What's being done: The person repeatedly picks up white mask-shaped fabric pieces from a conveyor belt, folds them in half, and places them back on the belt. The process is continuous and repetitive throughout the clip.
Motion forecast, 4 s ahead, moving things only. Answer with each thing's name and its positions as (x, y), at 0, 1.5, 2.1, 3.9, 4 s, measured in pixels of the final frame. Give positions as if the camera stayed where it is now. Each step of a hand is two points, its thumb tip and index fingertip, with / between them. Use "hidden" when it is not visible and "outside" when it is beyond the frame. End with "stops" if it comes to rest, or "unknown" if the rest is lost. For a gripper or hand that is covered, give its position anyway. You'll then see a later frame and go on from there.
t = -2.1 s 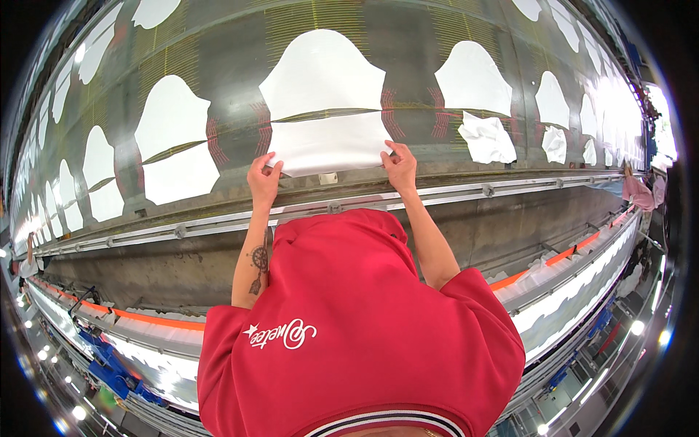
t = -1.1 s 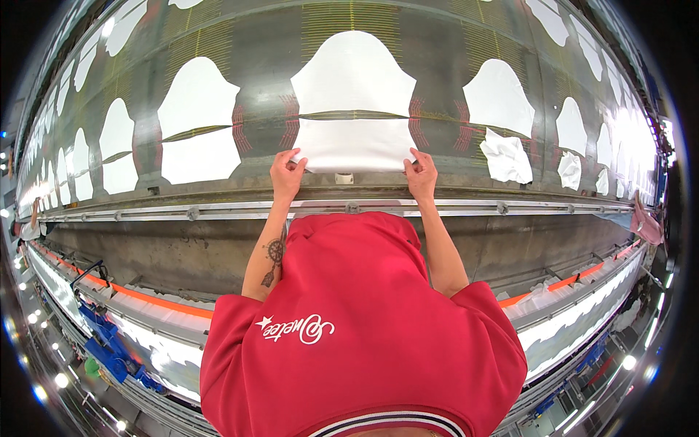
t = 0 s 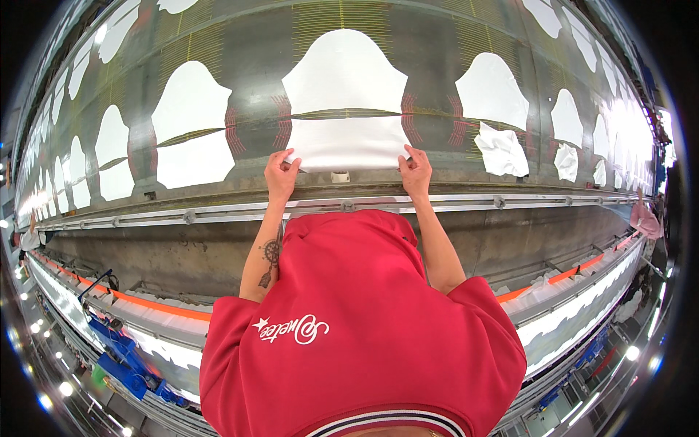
white fabric piece: (501, 151) (501, 151) (501, 151) (486, 166) (486, 167)
left hand: (299, 160)/(293, 150) (345, 159)/(345, 134) (331, 146)/(325, 119) (453, 160)/(451, 158) (452, 159)/(450, 158)
right hand: (400, 158)/(405, 146) (350, 159)/(351, 134) (351, 151)/(357, 123) (515, 172)/(513, 168) (516, 171)/(514, 168)

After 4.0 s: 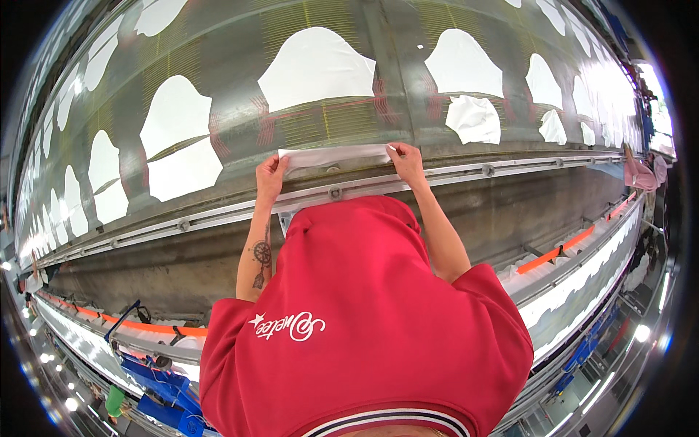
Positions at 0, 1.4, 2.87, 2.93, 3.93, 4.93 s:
white fabric piece: (335, 155) (327, 131) stops
left hand: (287, 158)/(289, 157) (282, 147)/(272, 151) stops
right hand: (387, 150)/(388, 147) (378, 129)/(386, 123) (379, 142)/(381, 129) stops

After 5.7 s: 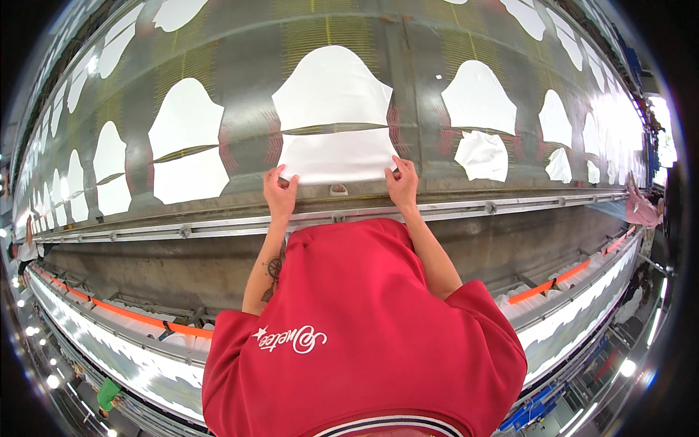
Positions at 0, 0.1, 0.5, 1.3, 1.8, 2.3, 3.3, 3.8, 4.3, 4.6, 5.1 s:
white fabric piece: (337, 156) (337, 156) (336, 157) (337, 158) (351, 158) stops
white fabric piece: (482, 156) (482, 156) (482, 156) (482, 156) (482, 156) (487, 154) (483, 164) (490, 169) (503, 181) (486, 180) (491, 180)
left hand: (296, 177)/(284, 165) (296, 176)/(284, 165) (297, 177)/(284, 165) (308, 172)/(291, 154) (318, 158)/(302, 132) (339, 155)/(318, 129) (444, 151)/(441, 147) (473, 152)/(472, 146) (497, 171)/(496, 166) (465, 168)/(465, 163) (450, 177)/(446, 174)
right hand: (387, 169)/(393, 156) (387, 168)/(393, 155) (387, 169)/(392, 156) (378, 167)/(381, 151) (328, 170)/(326, 146) (465, 151)/(475, 147) (497, 170)/(495, 171) (496, 173)/(493, 170) (484, 178)/(480, 165) (487, 182)/(485, 174) (511, 182)/(508, 179)

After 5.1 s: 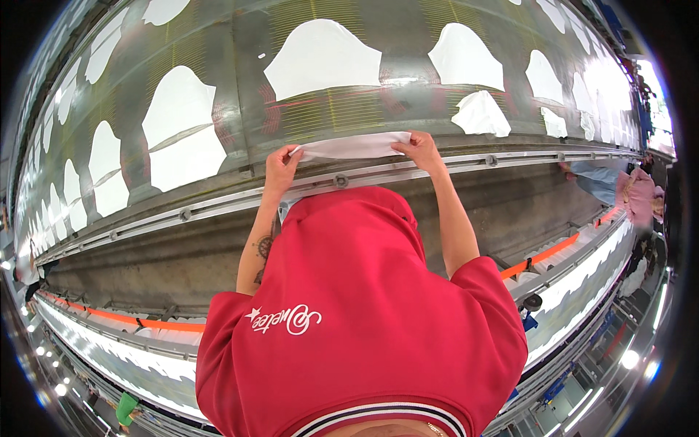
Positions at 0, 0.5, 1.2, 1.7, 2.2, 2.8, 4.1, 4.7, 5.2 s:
white fabric piece: (349, 145) (335, 145) (330, 119) stops
left hand: (300, 152)/(299, 150) (283, 152)/(284, 149) (279, 105)/(274, 114) (286, 137)/(273, 138) (281, 131)/(279, 127) (287, 133)/(282, 129) (290, 146)/(277, 133) stops
right hand: (393, 144)/(391, 141) (382, 140)/(380, 137) (376, 90)/(382, 93) (381, 118)/(389, 114) (388, 118)/(390, 110) (382, 120)/(384, 112) (384, 131)/(387, 118) stops

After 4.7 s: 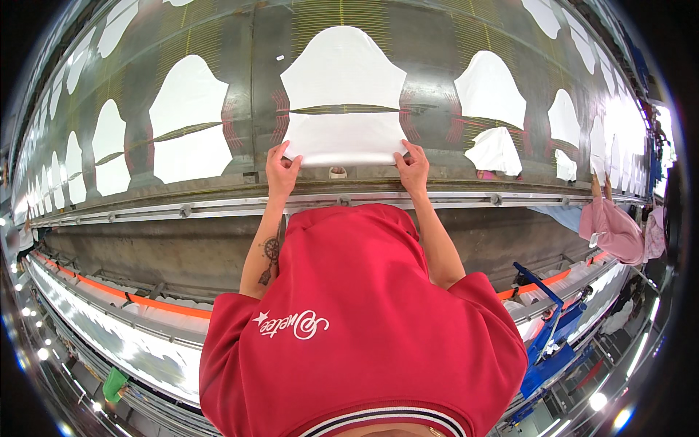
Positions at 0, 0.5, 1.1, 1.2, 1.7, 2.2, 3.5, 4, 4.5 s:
left hand: (300, 157)/(289, 142) (300, 157)/(290, 142) (300, 158)/(290, 142) (300, 158)/(290, 142) (301, 159)/(290, 142) (302, 159)/(289, 142) (304, 159)/(289, 142) (315, 152)/(301, 131) (329, 141)/(315, 115)
right hand: (396, 154)/(402, 141) (397, 154)/(403, 140) (397, 153)/(403, 140) (397, 154)/(403, 140) (397, 153)/(403, 140) (397, 153)/(403, 140) (396, 152)/(403, 139) (378, 150)/(382, 133) (332, 148)/(331, 124)

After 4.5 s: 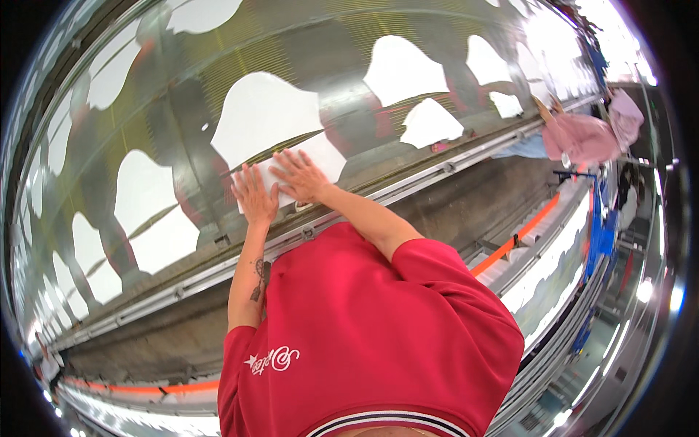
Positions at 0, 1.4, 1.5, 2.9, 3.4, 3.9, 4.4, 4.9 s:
white fabric piece: (430, 123) (445, 142) (446, 141) (416, 123) stops
left hand: (276, 183)/(254, 165) (405, 147)/(403, 142) (406, 150)/(405, 145) (373, 113)/(363, 117) (381, 140)/(367, 147) (384, 135)/(376, 132) (391, 142)/(376, 139) (389, 147)/(375, 141)
right hand: (280, 189)/(271, 167) (470, 126)/(467, 126) (471, 128)/(468, 127) (438, 96)/(439, 95) (443, 118)/(444, 115) (446, 114)/(445, 109) (449, 122)/(446, 113) (448, 126)/(446, 115)

